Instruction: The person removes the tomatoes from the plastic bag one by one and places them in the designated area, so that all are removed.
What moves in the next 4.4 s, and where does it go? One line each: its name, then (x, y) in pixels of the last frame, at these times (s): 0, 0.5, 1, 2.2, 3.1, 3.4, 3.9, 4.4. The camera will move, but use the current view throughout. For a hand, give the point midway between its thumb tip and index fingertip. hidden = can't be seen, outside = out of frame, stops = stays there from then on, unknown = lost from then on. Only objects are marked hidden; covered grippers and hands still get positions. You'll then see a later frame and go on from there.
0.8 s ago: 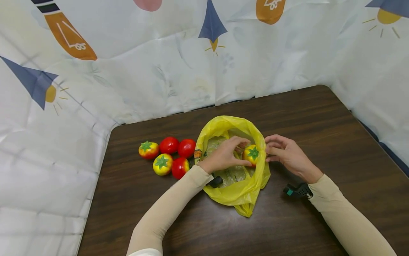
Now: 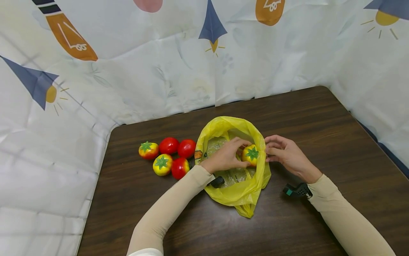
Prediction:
yellow-red tomato with green stem: (251, 155) (248, 154) (244, 152) (224, 149) (198, 146) (188, 147) (171, 147) (153, 149)
left hand: (246, 155) (242, 155) (237, 154) (216, 151) (189, 148) (179, 149) (160, 149) (142, 152)

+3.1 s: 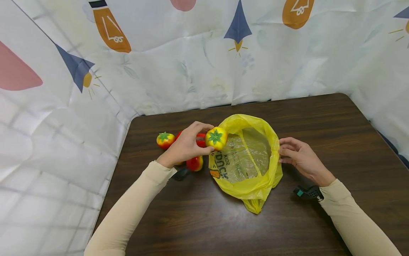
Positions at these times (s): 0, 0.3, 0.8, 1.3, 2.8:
yellow-red tomato with green stem: (216, 138) (207, 139) (191, 137) (174, 137) (156, 152)
left hand: (207, 140) (198, 140) (181, 139) (164, 140) (145, 154)

